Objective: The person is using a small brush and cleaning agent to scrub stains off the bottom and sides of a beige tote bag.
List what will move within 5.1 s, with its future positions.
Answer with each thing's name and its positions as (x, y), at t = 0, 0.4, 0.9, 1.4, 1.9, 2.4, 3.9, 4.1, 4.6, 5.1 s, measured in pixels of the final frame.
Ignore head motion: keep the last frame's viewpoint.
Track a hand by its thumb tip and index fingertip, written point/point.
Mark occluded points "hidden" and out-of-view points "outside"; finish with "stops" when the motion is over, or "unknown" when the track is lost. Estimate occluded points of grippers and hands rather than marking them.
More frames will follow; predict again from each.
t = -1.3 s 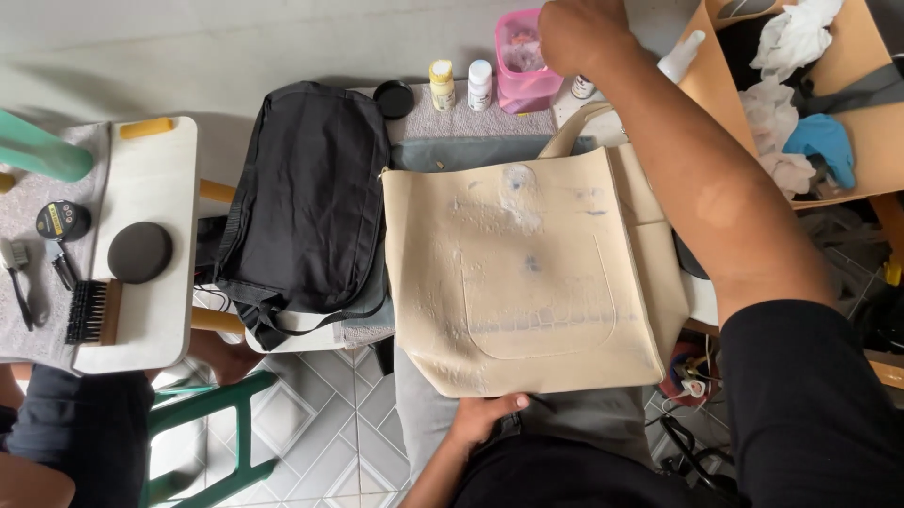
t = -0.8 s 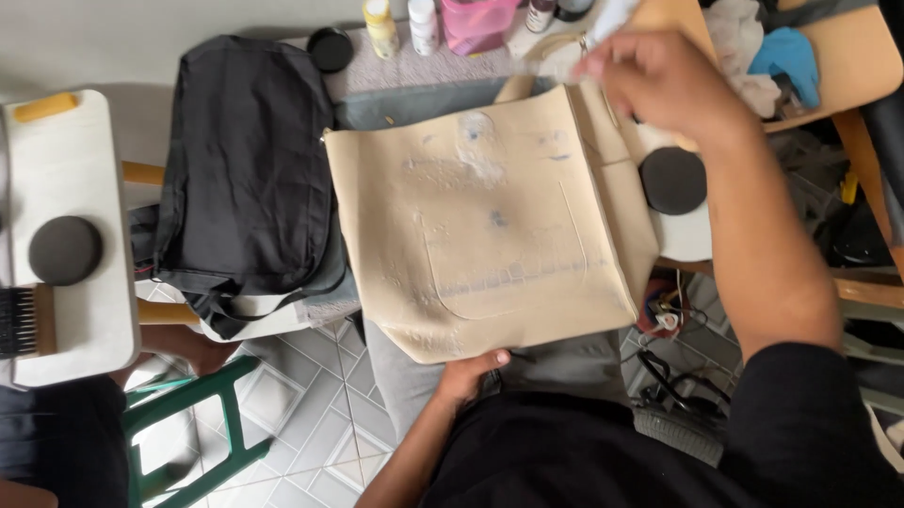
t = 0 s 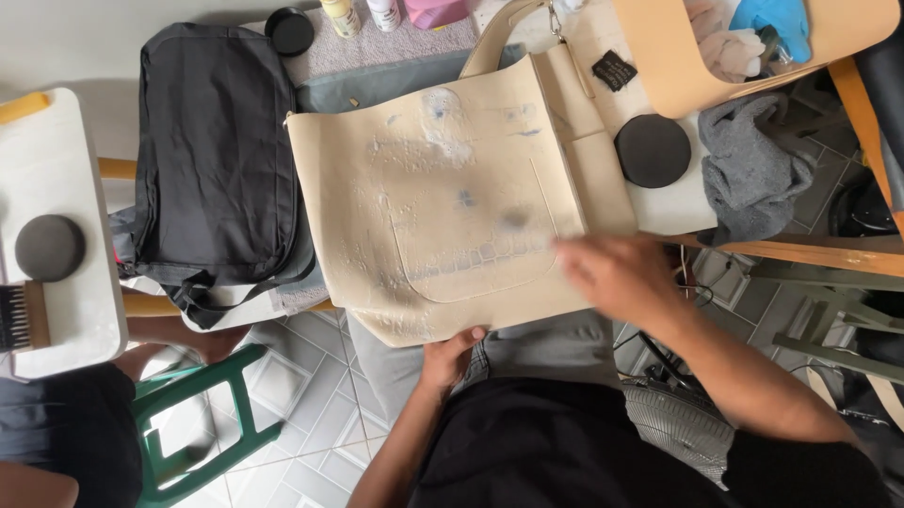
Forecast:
small toothbrush-style brush: (544, 234) (514, 285) (548, 201) (546, 233) (503, 284) (477, 282) (486, 291) (473, 303) (443, 338) (439, 322)
right hand: (563, 267)/(553, 261) (549, 282)/(542, 279) (561, 239)/(555, 232) (563, 267)/(555, 263) (522, 308)/(514, 304) (498, 312)/(496, 314) (509, 321)/(513, 327) (498, 328)/(498, 331) (467, 338)/(467, 342) (465, 331)/(452, 332)

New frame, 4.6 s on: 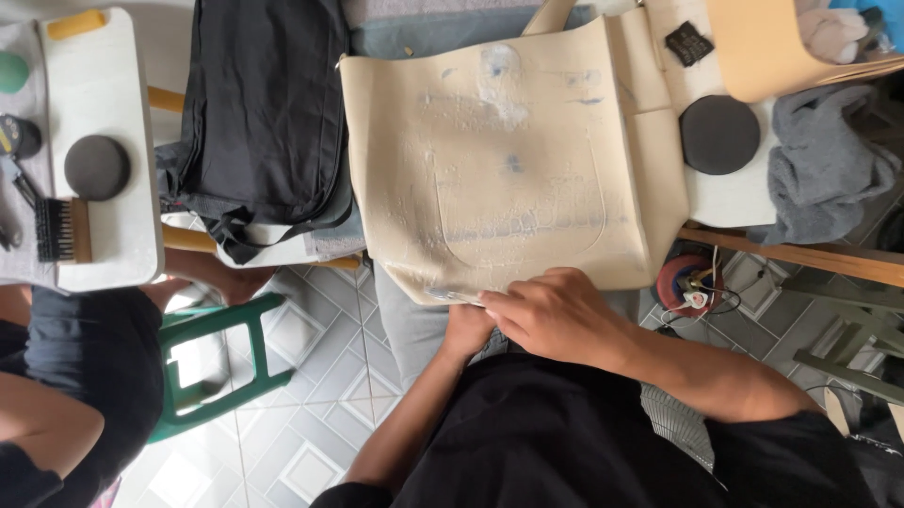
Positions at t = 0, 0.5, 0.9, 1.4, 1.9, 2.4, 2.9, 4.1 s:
small toothbrush-style brush: (472, 298) (468, 282) (550, 249) (554, 261) (557, 268) (564, 255) (581, 234) (596, 192)
left hand: (509, 306)/(495, 273) (513, 303)/(501, 272) (496, 340)/(477, 283) (443, 90)/(436, 40) (431, 43)/(406, 81) (418, 58)/(425, 61) (418, 63)/(420, 68) (421, 66)/(420, 65)
right hand: (497, 301)/(496, 305) (494, 294)/(481, 294) (580, 258)/(568, 254) (591, 260)/(584, 273) (599, 261)/(593, 279) (609, 250)/(592, 257) (607, 245)/(594, 251) (624, 207)/(611, 210)

